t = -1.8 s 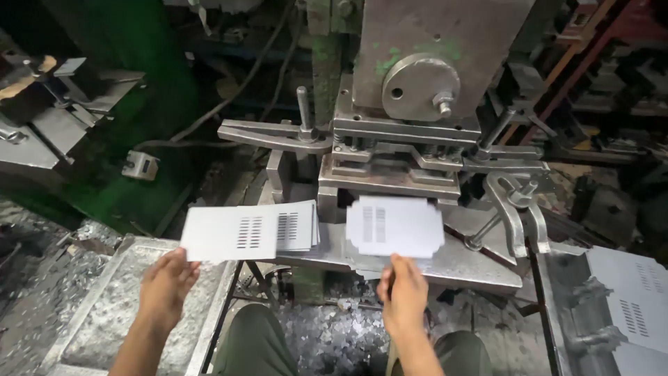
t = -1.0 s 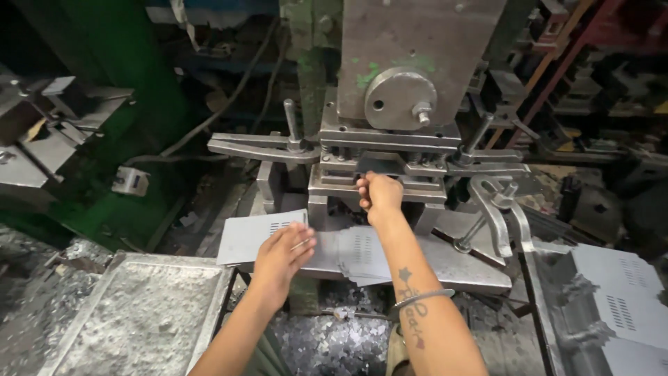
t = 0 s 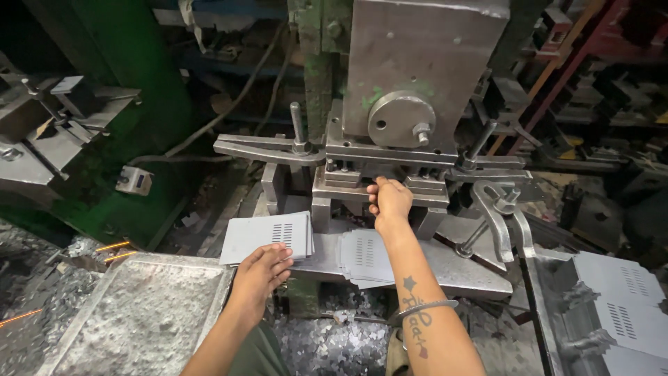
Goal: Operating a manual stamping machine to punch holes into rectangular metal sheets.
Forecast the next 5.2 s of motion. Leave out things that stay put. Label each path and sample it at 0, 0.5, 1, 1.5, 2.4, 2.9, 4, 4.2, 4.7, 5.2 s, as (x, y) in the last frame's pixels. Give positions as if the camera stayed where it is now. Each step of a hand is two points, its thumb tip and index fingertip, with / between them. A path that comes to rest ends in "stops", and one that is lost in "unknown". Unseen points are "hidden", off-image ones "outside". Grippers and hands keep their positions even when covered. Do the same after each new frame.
slotted grey metal sheet: (384, 172) (365, 259) (378, 204) (376, 201) (382, 170) (381, 171) (367, 254) stops
slotted grey metal sheet: (265, 236) (265, 236) (265, 236) (265, 236) (265, 236) (250, 241) (375, 193) (380, 172) stops
left hand: (275, 250)/(285, 247) (302, 223)/(310, 223) (334, 211)/(335, 209) (339, 202)/(340, 199) (280, 232)/(288, 230) (207, 269)/(210, 269) (329, 209)/(333, 210) (310, 233)/(312, 232) (305, 244)/(312, 242) (295, 252)/(303, 249)
right hand: (382, 179)/(376, 181) (396, 266)/(382, 258) (383, 248)/(377, 230) (386, 219)/(381, 223) (383, 178)/(378, 180) (381, 178)/(374, 179) (374, 205)/(369, 209) (373, 180)/(369, 180) (382, 180)/(376, 180) (384, 179)/(378, 181)

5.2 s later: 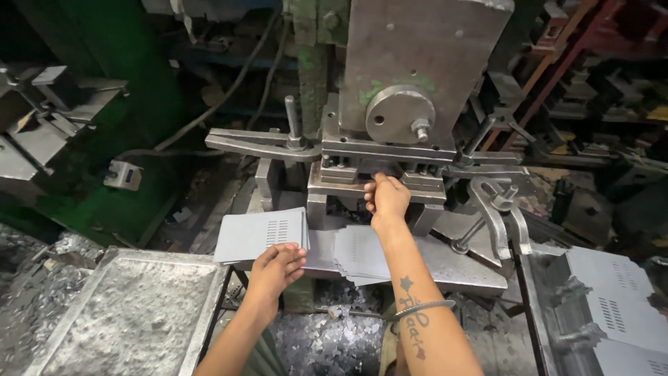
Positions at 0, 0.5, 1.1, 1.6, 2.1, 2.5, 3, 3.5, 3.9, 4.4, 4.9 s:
slotted grey metal sheet: (380, 169) (371, 248) (369, 201) (378, 169) (378, 169) (377, 170) (378, 250) (369, 253) stops
slotted grey metal sheet: (259, 234) (259, 234) (259, 234) (259, 234) (259, 234) (259, 237) (262, 236) (246, 250) (368, 210) (380, 170) (379, 167)
left hand: (290, 251)/(297, 248) (287, 234)/(301, 237) (334, 216)/(336, 217) (306, 231)/(309, 229) (247, 227)/(244, 224) (214, 257)/(207, 268) (197, 256)/(199, 265) (213, 283)/(222, 282) (322, 224)/(329, 225) (301, 234)/(309, 236) (297, 250)/(307, 250)
right hand: (380, 176)/(374, 178) (389, 275)/(387, 280) (382, 248)/(373, 230) (371, 176)/(367, 178) (378, 177)/(374, 181) (378, 178)/(375, 178) (387, 272)/(370, 277) (385, 301)/(371, 306) (366, 257)/(359, 244) (368, 178)/(364, 178) (376, 176)/(370, 176)

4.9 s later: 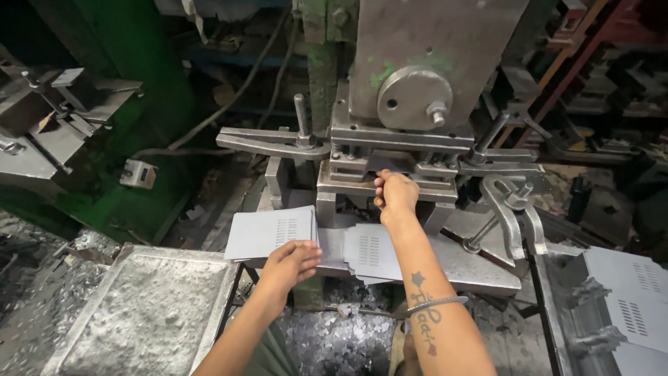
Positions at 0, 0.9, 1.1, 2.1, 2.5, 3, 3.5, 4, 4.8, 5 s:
slotted grey metal sheet: (390, 164) (381, 301) (396, 255) (379, 179) (387, 164) (390, 165) (389, 166) (389, 161) (384, 247) (374, 250)
slotted grey metal sheet: (269, 232) (269, 232) (269, 232) (269, 232) (269, 232) (269, 232) (267, 238) (263, 236) (237, 248) (258, 235)
left hand: (307, 246)/(317, 247) (337, 241)/(349, 246) (345, 228)/(353, 237) (335, 210)/(343, 217) (294, 228)/(302, 227) (226, 250)/(200, 272) (226, 274)/(230, 276) (215, 279)/(224, 277) (185, 268)/(197, 270) (204, 256)/(217, 254)
right hand: (388, 173)/(381, 173) (415, 291)/(420, 302) (432, 265)/(417, 266) (378, 183)/(371, 188) (385, 173)/(380, 173) (388, 172)/(382, 176) (388, 173)/(381, 176) (383, 199)/(377, 191) (387, 275)/(374, 279) (372, 302)/(362, 304)

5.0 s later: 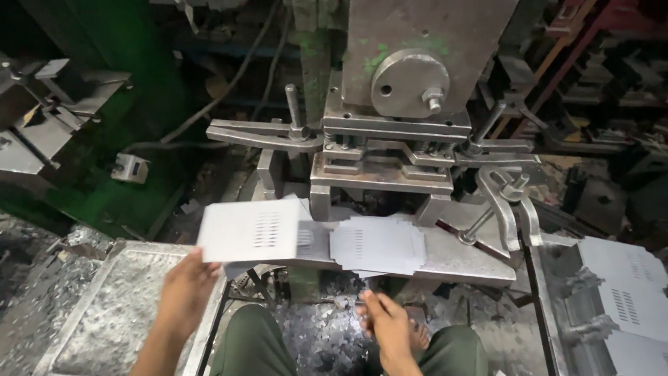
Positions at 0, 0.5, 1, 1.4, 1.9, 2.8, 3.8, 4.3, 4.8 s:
slotted grey metal sheet: (249, 231) (384, 177) (382, 154) (385, 154) (384, 155) (378, 192) (387, 155) (385, 155) (383, 227)
slotted grey metal sheet: (259, 232) (259, 232) (259, 232) (259, 232) (259, 232) (259, 232) (259, 232) (248, 241) (217, 251)
left hand: (195, 253)/(209, 251) (327, 187)/(340, 192) (300, 235)/(317, 240) (303, 248)/(316, 246) (288, 259)/(300, 258) (333, 201)/(338, 203) (208, 286)/(237, 284) (224, 262)/(232, 267) (180, 281)/(188, 281)
right hand: (368, 295)/(358, 298) (380, 188)/(372, 192) (376, 163)/(370, 165) (381, 163)/(375, 166) (382, 162)/(375, 163) (387, 238)/(377, 223) (387, 164)/(382, 166) (384, 165)/(379, 165) (385, 257)/(375, 260)

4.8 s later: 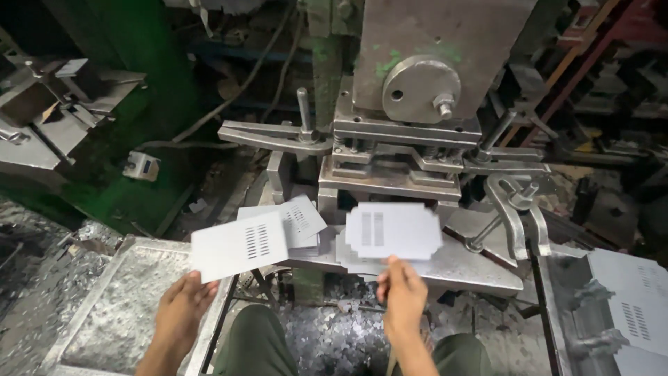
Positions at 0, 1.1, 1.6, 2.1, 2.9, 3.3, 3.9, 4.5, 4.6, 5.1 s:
slotted grey metal sheet: (394, 231) (375, 248) (375, 248) (375, 248) (375, 248) (375, 248) (375, 248) (375, 248) (375, 248) hidden
slotted grey metal sheet: (239, 247) (395, 160) (399, 159) (390, 175) (392, 192) (398, 160) (398, 160) (396, 174) (398, 195) (377, 251)
slotted grey metal sheet: (293, 222) (293, 222) (293, 222) (293, 222) (293, 222) (293, 222) (284, 229) (262, 234) (252, 236) (399, 209)
left hand: (191, 276)/(199, 276) (313, 247)/(320, 250) (317, 255)/(324, 253) (310, 246)/(319, 247) (345, 192)/(349, 192) (324, 260)/(335, 259) (250, 252)/(256, 263) (223, 265)/(226, 261) (208, 265)/(212, 264) (346, 216)/(351, 214)
right hand: (394, 260)/(384, 264) (389, 168)/(386, 168) (393, 168)/(388, 169) (396, 178)/(394, 183) (389, 211)/(382, 218) (388, 170)/(383, 170) (394, 167)/(388, 170) (394, 180)/(389, 181) (395, 217)/(392, 223) (386, 245)/(379, 234)

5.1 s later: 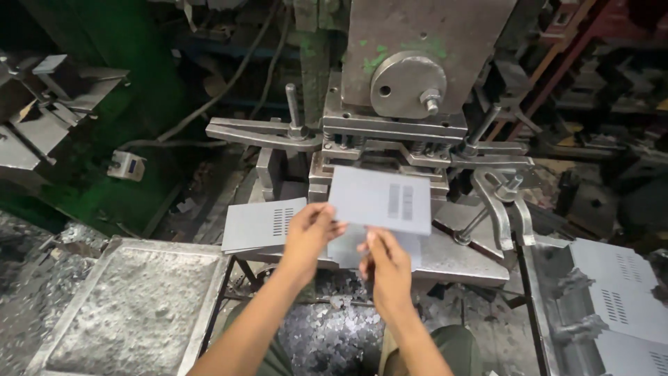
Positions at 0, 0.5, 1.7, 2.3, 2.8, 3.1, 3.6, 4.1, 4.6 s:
slotted grey metal sheet: (380, 200) (380, 154) (373, 162) (376, 232) (375, 167) (380, 154) (383, 158) (377, 158) (373, 244)
left hand: (330, 210)/(335, 208) (288, 228)/(293, 229) (300, 239)/(309, 237) (326, 213)/(334, 211) (317, 191)/(326, 197) (302, 227)/(307, 227) (245, 209)/(248, 206) (225, 256)/(224, 261) (227, 247)/(223, 250)
right hand: (371, 238)/(363, 228) (365, 165)/(363, 164) (380, 164)/(377, 165) (412, 251)/(399, 256) (369, 172)/(368, 175) (372, 163)/(367, 163) (381, 164)/(379, 165) (381, 168)/(381, 167) (382, 289)/(366, 297)

